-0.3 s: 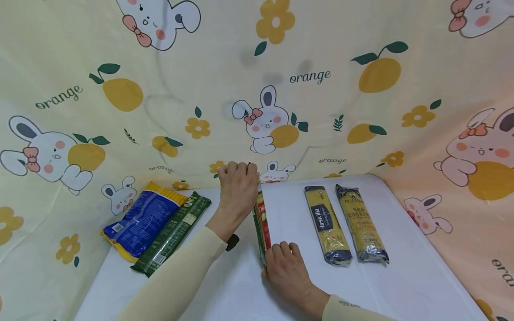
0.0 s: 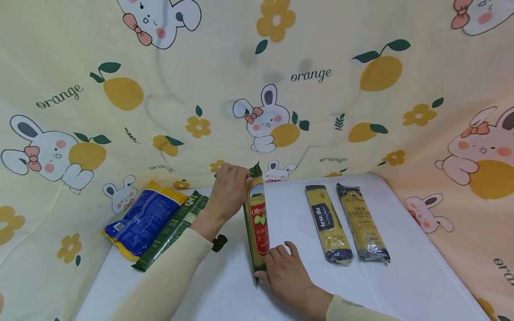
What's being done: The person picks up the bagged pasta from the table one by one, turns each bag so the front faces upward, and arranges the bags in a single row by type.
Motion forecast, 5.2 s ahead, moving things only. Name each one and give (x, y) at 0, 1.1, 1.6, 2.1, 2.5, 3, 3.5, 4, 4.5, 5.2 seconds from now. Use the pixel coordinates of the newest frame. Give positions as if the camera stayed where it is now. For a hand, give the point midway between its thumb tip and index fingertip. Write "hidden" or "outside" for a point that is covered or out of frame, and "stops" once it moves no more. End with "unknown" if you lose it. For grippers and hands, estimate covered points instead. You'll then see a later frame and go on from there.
green Olivoila spaghetti pack: (258, 225) (248, 229) (265, 235) (271, 238) (271, 240) (274, 243) (272, 241) (279, 233) (290, 226) (291, 226)
left hand: (255, 178) (238, 181) (253, 187) (259, 190) (259, 194) (264, 206) (273, 248) (282, 242) (292, 234) (295, 233)
right hand: (268, 266) (266, 258) (283, 261) (290, 262) (291, 262) (293, 263) (278, 258) (286, 248) (297, 240) (299, 239)

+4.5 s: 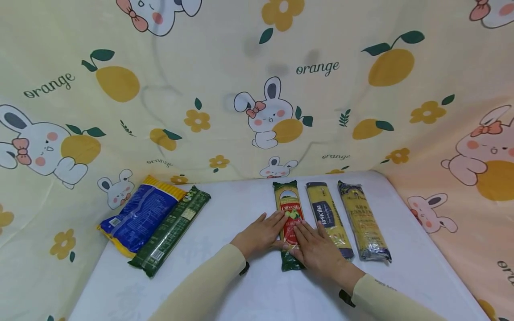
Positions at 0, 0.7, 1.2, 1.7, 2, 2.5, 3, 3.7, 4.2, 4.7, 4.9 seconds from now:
green Olivoila spaghetti pack: (171, 230) (171, 230) (171, 230) (171, 230) (171, 231) (182, 230) hidden hidden (238, 251) stops
left hand: (292, 232) (295, 232) (241, 215) (181, 224) (178, 225) (195, 221) unknown

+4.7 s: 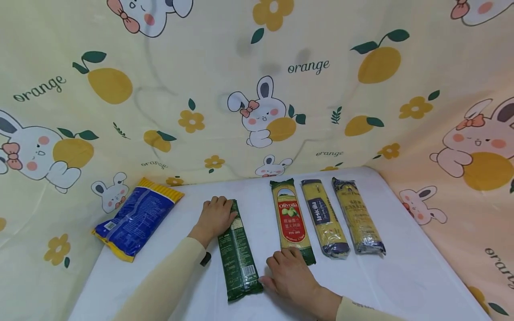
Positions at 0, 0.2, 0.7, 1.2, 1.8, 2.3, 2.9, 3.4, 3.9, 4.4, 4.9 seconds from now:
green Olivoila spaghetti pack: (238, 250) (237, 250) (237, 251) (238, 244) (243, 222) (245, 223) (244, 227) (240, 224) (234, 226) (239, 238) (248, 242)
left hand: (238, 208) (238, 204) (238, 202) (238, 188) (242, 174) (242, 168) (242, 173) (240, 178) (228, 180) (228, 190) (238, 194)
right hand: (271, 272) (264, 282) (260, 281) (261, 278) (266, 256) (263, 258) (257, 265) (258, 257) (251, 253) (258, 264) (265, 261)

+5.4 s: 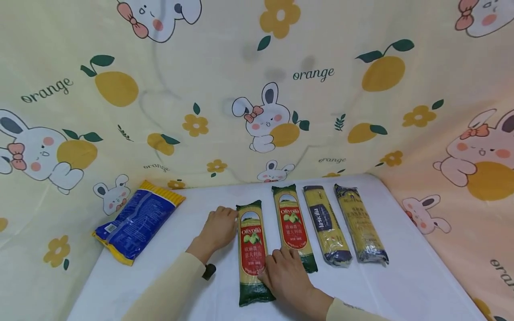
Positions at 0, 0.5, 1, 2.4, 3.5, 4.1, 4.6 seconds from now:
green Olivoila spaghetti pack: (253, 251) (252, 251) (253, 236) (255, 232) stops
left hand: (244, 219) (255, 261) (255, 246) (262, 243) (156, 215) (153, 219) (158, 221)
right hand: (268, 271) (262, 270) (263, 254) (264, 248) (264, 249) unknown

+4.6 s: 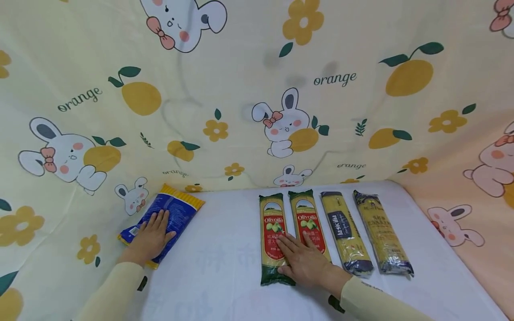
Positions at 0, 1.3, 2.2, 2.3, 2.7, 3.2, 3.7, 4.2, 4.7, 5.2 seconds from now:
blue and yellow pasta bag: (162, 225) (206, 240) (226, 255) (232, 259) (232, 259) (232, 260) (231, 261) (232, 261) (232, 260) (232, 251)
left hand: (176, 223) (223, 229) (233, 240) (238, 243) (239, 247) (238, 247) (244, 220) (255, 217) (256, 216) (246, 207)

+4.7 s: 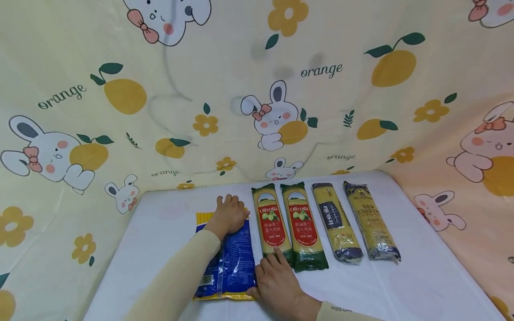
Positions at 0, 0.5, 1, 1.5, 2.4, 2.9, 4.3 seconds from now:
blue and yellow pasta bag: (225, 254) (225, 245) (230, 231) (236, 230) (238, 231) (248, 224) (231, 230)
left hand: (249, 210) (238, 201) (231, 190) (228, 188) (242, 190) (243, 186) (219, 194)
right hand: (259, 282) (262, 276) (263, 263) (264, 267) (249, 278) (249, 276) (247, 258)

